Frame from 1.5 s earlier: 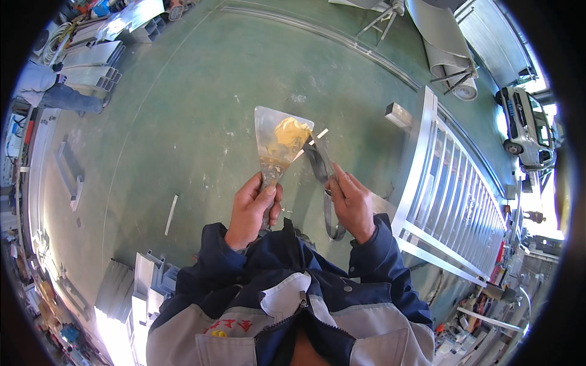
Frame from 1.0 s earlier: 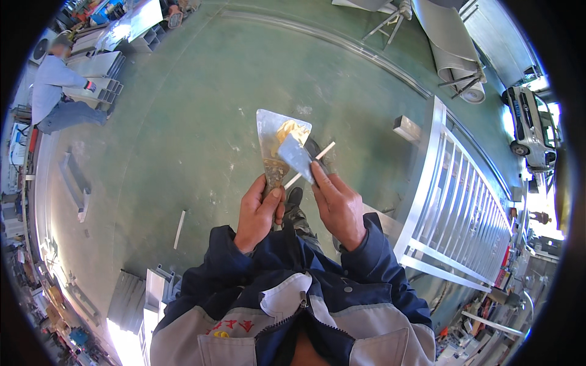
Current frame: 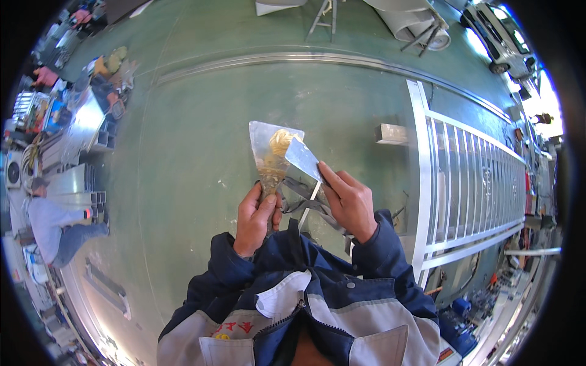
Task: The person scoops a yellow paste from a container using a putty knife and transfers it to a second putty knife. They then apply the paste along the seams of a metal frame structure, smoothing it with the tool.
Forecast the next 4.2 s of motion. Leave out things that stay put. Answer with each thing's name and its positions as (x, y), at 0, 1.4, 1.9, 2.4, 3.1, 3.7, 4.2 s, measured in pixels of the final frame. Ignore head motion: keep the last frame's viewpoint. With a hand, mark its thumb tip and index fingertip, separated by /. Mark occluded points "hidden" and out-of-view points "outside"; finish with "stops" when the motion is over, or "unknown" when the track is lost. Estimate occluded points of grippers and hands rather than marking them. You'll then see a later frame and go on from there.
wide putty knife with yellow paste: (272, 168) (343, 14) (376, 8) (408, 24) (462, 62) (485, 84) (495, 102)
smaller putty knife: (317, 171) (371, 47) (398, 43) (410, 57) (443, 78) (471, 100) (489, 126)
left hand: (273, 194)/(278, 193) (331, 12)/(338, 20) (368, 6)/(370, 11) (403, 18)/(404, 24) (460, 56)/(459, 61) (483, 79)/(482, 83) (495, 98)/(493, 101)
right hand: (326, 188)/(321, 164) (373, 47)/(365, 51) (397, 42)/(392, 42) (407, 54)/(405, 53) (443, 76)/(442, 74) (471, 98)/(470, 96) (489, 124)/(487, 123)

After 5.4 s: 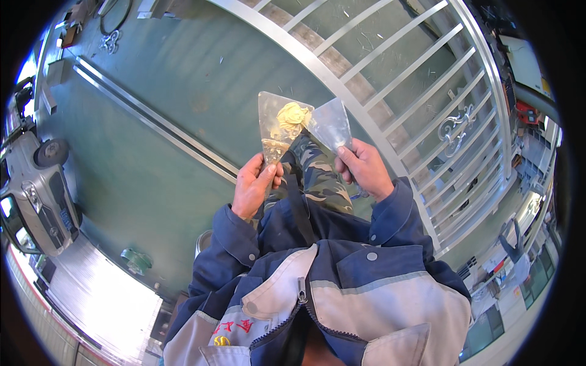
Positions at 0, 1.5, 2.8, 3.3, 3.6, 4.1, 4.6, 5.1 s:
wide putty knife with yellow paste: (276, 146) (275, 104) (309, 35) stops
smaller putty knife: (340, 144) (306, 135) (332, 126) (333, 124) (328, 115) (318, 114) (324, 115) (316, 109)
left hand: (273, 165)/(278, 161) (266, 113)/(272, 113) (297, 34)/(310, 38) (294, 38)/(306, 42) (295, 38)/(310, 39) (291, 38)/(306, 41) stops
right hand: (340, 147)/(337, 157) (299, 134)/(295, 136) (325, 127)/(325, 124) (325, 123)/(329, 123) (323, 125)/(330, 116) (317, 125)/(325, 112) (319, 124)/(328, 113) (314, 121)/(323, 108)

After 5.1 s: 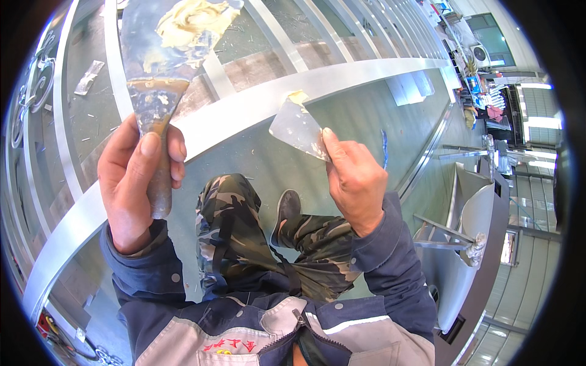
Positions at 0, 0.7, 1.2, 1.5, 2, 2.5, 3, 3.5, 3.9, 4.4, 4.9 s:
smaller putty knife: (318, 145) (327, 133) (317, 148) (332, 134) (330, 137) (337, 121) (321, 137) (309, 151) (329, 141) (343, 133) (302, 159)
right hand: (335, 157)/(325, 130) (341, 150)/(334, 123) (330, 160)/(323, 131) (347, 153)/(343, 118) (351, 155)/(339, 122) (352, 151)/(340, 121) (341, 155)/(329, 123) (334, 164)/(317, 132) (353, 157)/(334, 124) (356, 150)/(348, 119) (321, 175)/(307, 141)

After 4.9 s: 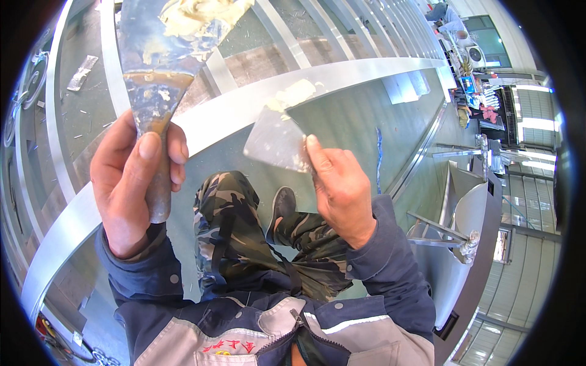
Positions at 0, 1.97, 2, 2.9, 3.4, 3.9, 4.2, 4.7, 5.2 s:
wide putty knife with yellow paste: (158, 84) (182, 85) (183, 86) (180, 88) (178, 89) (176, 89) (176, 89) (174, 89) (183, 89)
smaller putty knife: (302, 156) (356, 131) (355, 133) (324, 140) (319, 147) (317, 144) (306, 153) (310, 152) (322, 161)
left hand: (143, 138)/(166, 95) (181, 131)/(194, 106) (180, 131)/(194, 106) (177, 134)/(190, 103) (175, 136)/(189, 108) (172, 135)/(188, 110) (172, 135)/(186, 105) (171, 134)/(188, 107) (179, 135)/(192, 112)
right hand: (321, 173)/(309, 139) (349, 149)/(342, 147) (348, 151)/(341, 147) (339, 154)/(330, 127) (334, 155)/(324, 129) (332, 156)/(323, 127) (324, 167)/(313, 137) (328, 168)/(318, 137) (336, 178)/(328, 148)

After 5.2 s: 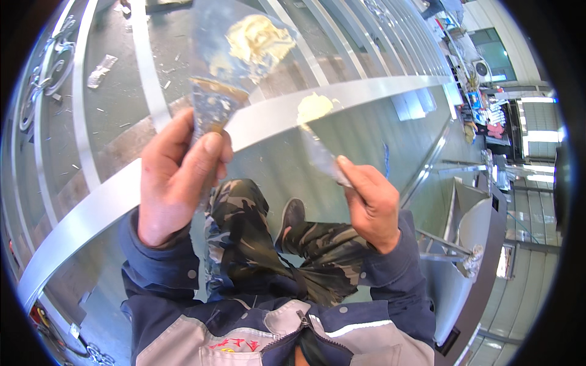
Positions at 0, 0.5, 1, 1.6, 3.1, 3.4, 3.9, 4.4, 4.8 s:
smaller putty knife: (336, 170) (326, 105) (364, 151) (344, 150) (371, 152) (343, 146) (332, 163) (342, 150) (332, 150)
right hand: (348, 187)/(342, 158) (325, 130)/(321, 101) (350, 162)/(341, 160) (356, 166)/(352, 138) (365, 169)/(358, 159) (351, 165)/(352, 137) (340, 177)/(339, 152) (344, 152)/(329, 156) (334, 150)/(321, 158)

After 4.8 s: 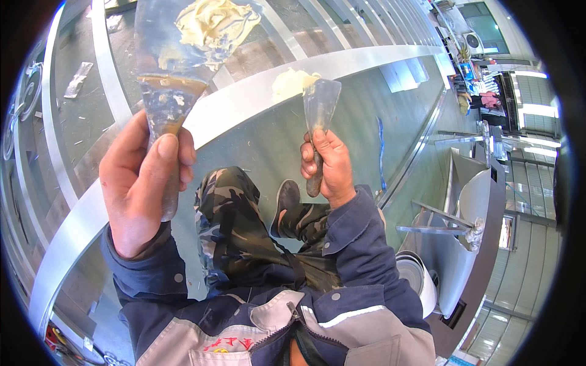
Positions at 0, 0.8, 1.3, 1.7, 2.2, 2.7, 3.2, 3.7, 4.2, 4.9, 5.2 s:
wide putty knife with yellow paste: (171, 92) (171, 91) (171, 91) (171, 91) (174, 89) (174, 89) (131, 101) (123, 106) (128, 112) (132, 120) (130, 119)
smaller putty knife: (318, 129) (347, 139) (318, 139) (321, 136) (383, 128) (410, 122) (411, 112) (349, 119) (346, 101) (345, 91) (338, 95)
right hand: (320, 129)/(307, 139) (338, 153)/(334, 137) (332, 158)/(327, 125) (332, 156)/(330, 121) (408, 136)/(380, 111) (423, 126)/(408, 114) (408, 105)/(400, 95) (339, 109)/(336, 90) (333, 95)/(329, 78) (330, 87)/(326, 72) (324, 90)/(319, 75)

